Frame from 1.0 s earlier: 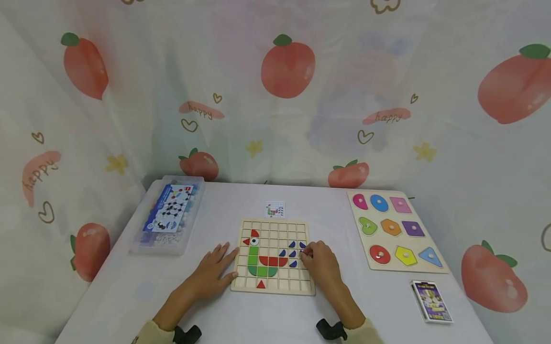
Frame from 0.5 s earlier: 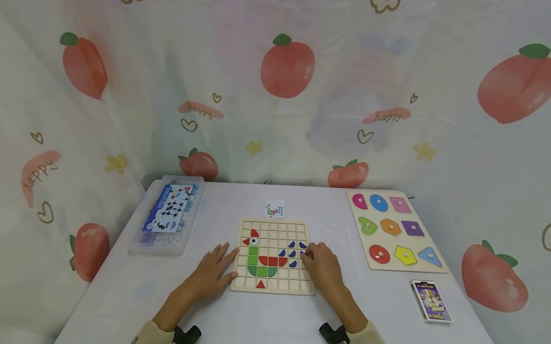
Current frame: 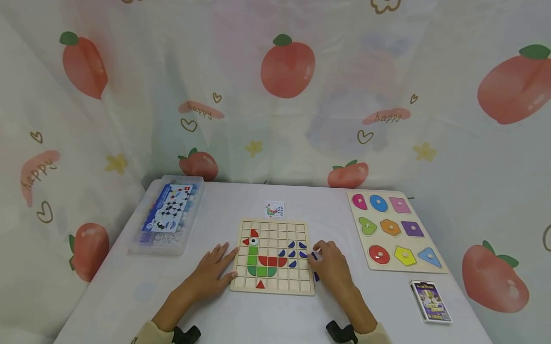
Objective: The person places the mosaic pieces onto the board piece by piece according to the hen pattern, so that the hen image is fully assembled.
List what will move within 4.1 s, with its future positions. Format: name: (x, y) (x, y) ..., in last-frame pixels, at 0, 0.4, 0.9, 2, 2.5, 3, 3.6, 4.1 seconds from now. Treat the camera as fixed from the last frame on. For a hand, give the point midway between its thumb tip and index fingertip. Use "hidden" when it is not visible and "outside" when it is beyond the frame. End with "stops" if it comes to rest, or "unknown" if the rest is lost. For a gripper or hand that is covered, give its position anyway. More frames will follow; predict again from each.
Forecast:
blue semicircle mosaic piece: (314, 255) (315, 254) (323, 252) (304, 261) stops
right hand: (320, 253) (324, 254) (333, 255) (312, 263) (313, 265) (313, 267) (325, 273) (331, 275)

